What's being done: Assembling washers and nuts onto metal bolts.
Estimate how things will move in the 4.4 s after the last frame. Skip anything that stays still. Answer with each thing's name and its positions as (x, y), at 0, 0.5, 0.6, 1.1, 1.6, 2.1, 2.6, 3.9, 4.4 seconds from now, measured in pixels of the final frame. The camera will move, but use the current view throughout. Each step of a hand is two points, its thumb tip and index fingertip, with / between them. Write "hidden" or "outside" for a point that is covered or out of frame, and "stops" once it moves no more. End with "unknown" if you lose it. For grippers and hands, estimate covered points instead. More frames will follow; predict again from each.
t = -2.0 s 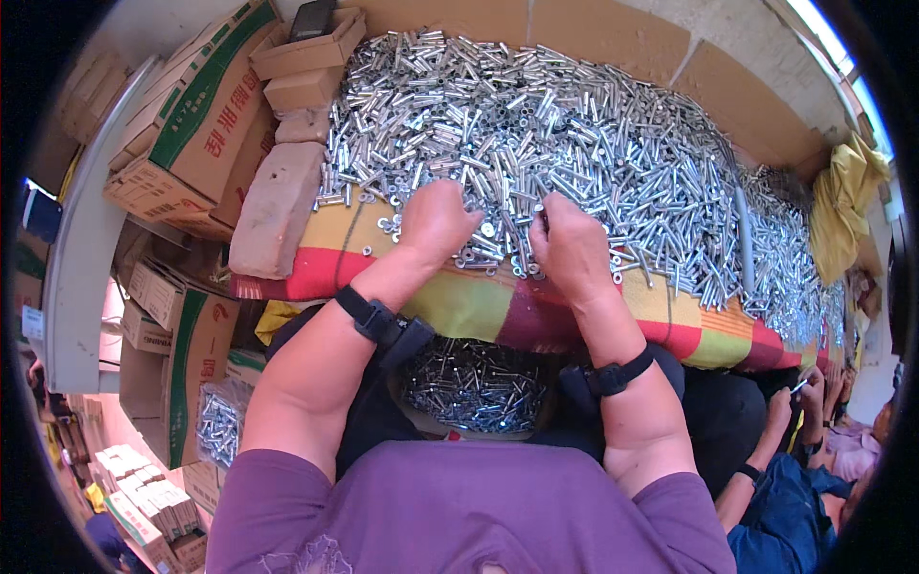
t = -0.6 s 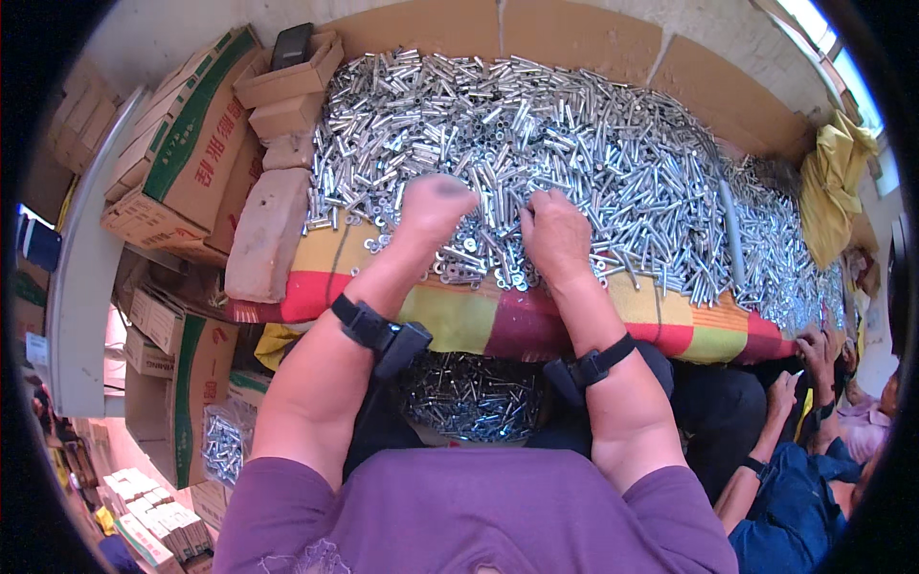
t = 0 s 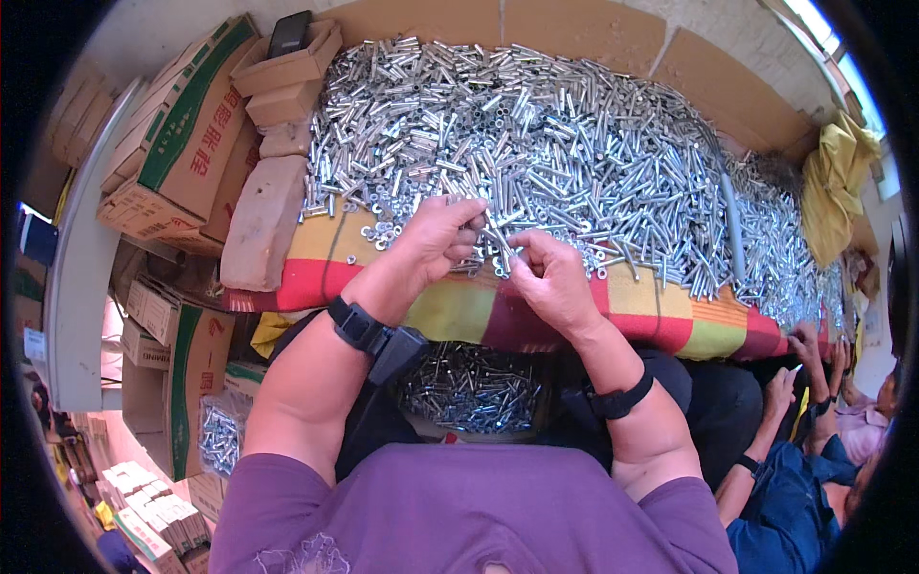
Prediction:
bunch of silver bolts with sleeves: (468, 225) (450, 223) (469, 208) (457, 225) (473, 246) (467, 213) (473, 234) (481, 217) (482, 253)
silver bolt: hidden hidden hidden (525, 221) (488, 257) hidden hidden hidden hidden
silver bolt: hidden hidden hidden hidden hidden (549, 253) (521, 234) hidden hidden
left hand: (484, 204)/(477, 213) (466, 203)/(469, 205) (483, 217)/(482, 213) (482, 232)/(480, 237) (478, 220)/(480, 231) (473, 226)/(450, 213) (502, 241)/(498, 245) (485, 234)/(463, 227) (493, 235)/(493, 243)
right hand: (515, 260)/(512, 247) (511, 246)/(524, 245) (509, 254)/(524, 255) (563, 212)/(561, 213) (488, 269)/(503, 271) (541, 256)/(546, 251) (546, 224)/(538, 229) (527, 265)/(529, 255) (511, 267)/(515, 256)

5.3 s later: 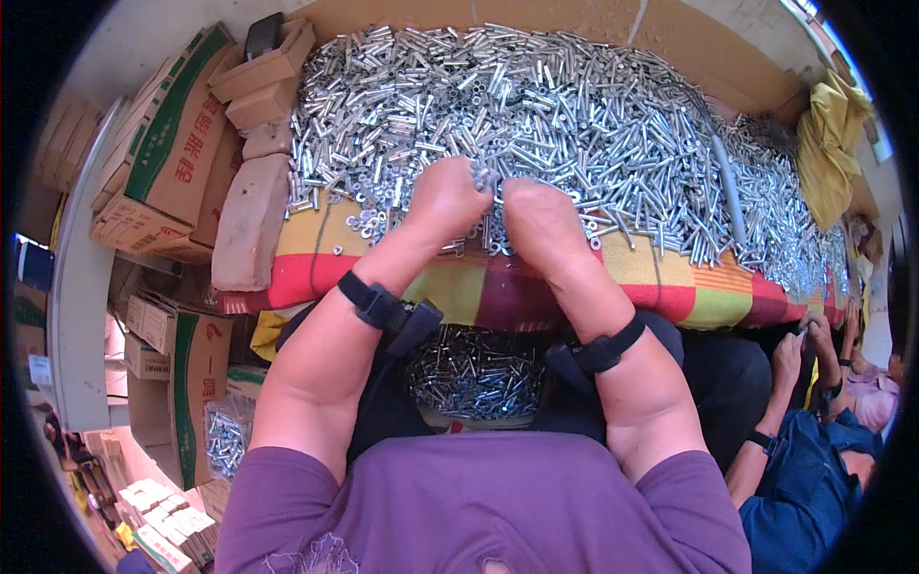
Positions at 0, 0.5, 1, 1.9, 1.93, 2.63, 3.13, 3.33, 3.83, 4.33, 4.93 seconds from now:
bunch of silver bolts with sleeves: (481, 177) (455, 225) (450, 194) (472, 213) (470, 212) (508, 212) (480, 191) (504, 201) (485, 197) (508, 235) (532, 213)
silver bolt: (500, 192) (486, 235) hidden hidden hidden hidden hidden hidden hidden hidden hidden
silver bolt: hidden hidden hidden hidden hidden hidden (545, 196) (568, 195) (514, 187) hidden hidden
left hand: (477, 191)/(471, 192) (469, 195)/(469, 209) (477, 208)/(472, 210) (498, 220)/(496, 229) (497, 216)/(494, 226) (520, 226)/(500, 214) (505, 211)/(490, 208) (517, 220)/(495, 209) (504, 177)/(498, 185) (520, 201)/(522, 213) (537, 222)/(534, 209)
right hand: (520, 203)/(516, 201) (503, 230)/(502, 215) (539, 201)/(539, 192) (535, 200)/(526, 218) (530, 205)/(522, 225) (554, 196)/(562, 190) (553, 210)/(552, 202) (564, 201)/(562, 192) (542, 210)/(538, 200) (536, 207)/(547, 199) (589, 218)/(596, 214)

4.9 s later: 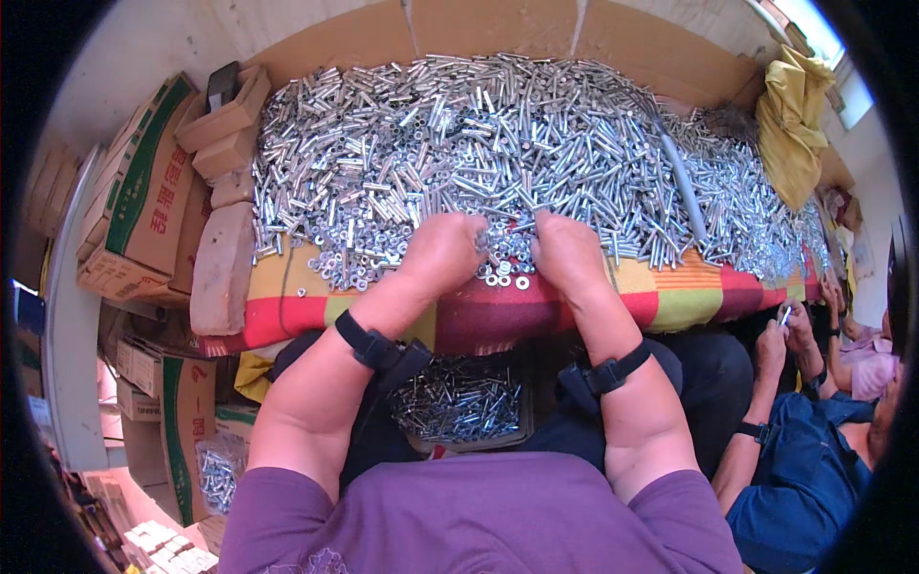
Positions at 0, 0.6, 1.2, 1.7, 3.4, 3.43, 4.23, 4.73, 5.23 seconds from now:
bunch of silver bolts with sleeves: (481, 238) (469, 241) (449, 231) (398, 270) (376, 280) (376, 283) (396, 268) (367, 247) (352, 245)
silver bolt: (537, 211) (516, 198) (488, 230) hidden hidden hidden hidden hidden hidden
silver bolt: hidden hidden hidden hidden hidden hidden hidden (413, 233) (395, 247)
left hand: (486, 247)/(483, 234) (476, 254)/(462, 239) (479, 249)/(471, 243) (400, 235)/(410, 247) (385, 248)/(385, 253) (386, 252)/(387, 258) (402, 274)/(389, 265) (396, 254)/(392, 254) (380, 254)/(377, 250)
right hand: (541, 236)/(547, 231) (533, 191)/(525, 196) (509, 206)/(505, 220) (433, 241)/(437, 252) (382, 274)/(399, 279) (376, 281)/(393, 283) (446, 201)/(462, 202) (432, 206)/(432, 219) (410, 257)/(425, 255)

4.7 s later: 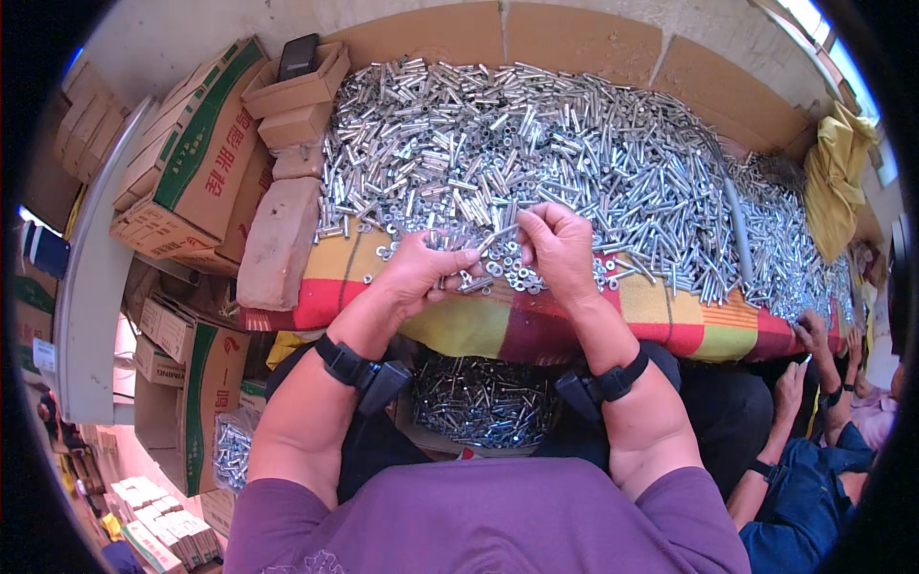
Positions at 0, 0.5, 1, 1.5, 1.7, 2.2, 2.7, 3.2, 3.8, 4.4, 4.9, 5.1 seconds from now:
bunch of silver bolts with sleeves: (449, 244) (433, 239) (435, 248) (438, 274) (444, 251) (443, 272) (443, 277) (445, 272) (472, 267) (498, 263) (448, 247) (430, 250)
silver bolt: (498, 237) (478, 248) (479, 265) hidden hidden hidden hidden hidden hidden hidden hidden hidden
left hand: (479, 255)/(473, 254) (460, 252)/(456, 248) (455, 273)/(450, 264) (451, 246)/(460, 253) (463, 268)/(463, 266) (465, 246)/(464, 251) (455, 244)/(460, 253) (450, 228)/(465, 226) (489, 272)/(512, 262) (518, 270)/(522, 273) (456, 219)/(460, 220) (440, 224)/(441, 220)
right hand: (520, 214)/(518, 226) (494, 260)/(507, 261) (493, 271)/(512, 267) (501, 240)/(505, 242) (534, 233)/(530, 225) (516, 234)/(518, 223) (470, 267)/(470, 228) (449, 289)/(466, 216) (466, 280)/(477, 245) (539, 314)/(573, 245) (446, 326)/(455, 249) (434, 309)/(434, 250)

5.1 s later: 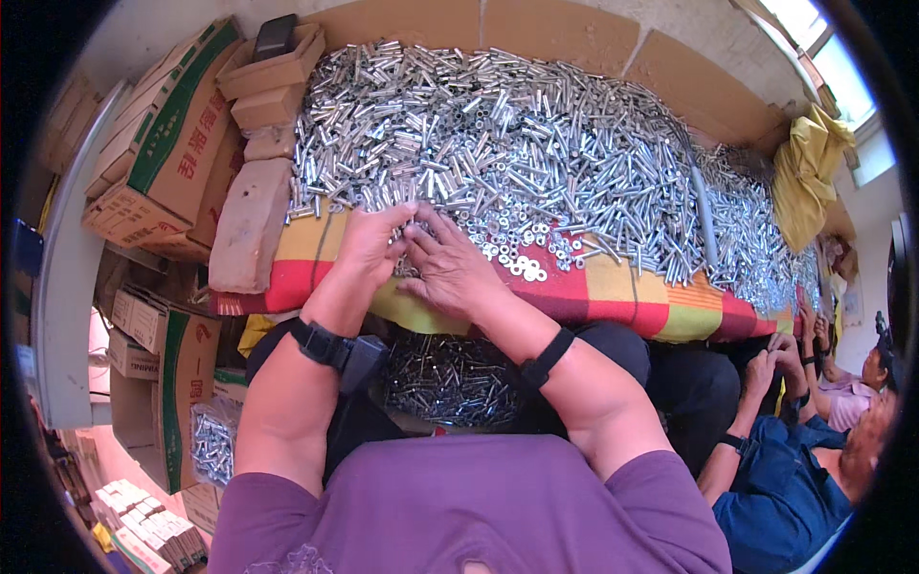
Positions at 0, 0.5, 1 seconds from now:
bunch of silver bolts with sleeves: (401, 230) (432, 238) (421, 225)
left hand: (411, 204)/(411, 200) (445, 258)/(441, 252) (441, 245)/(439, 235)
right hand: (404, 288)/(404, 230) (505, 273)/(496, 237) (538, 245)/(528, 238)

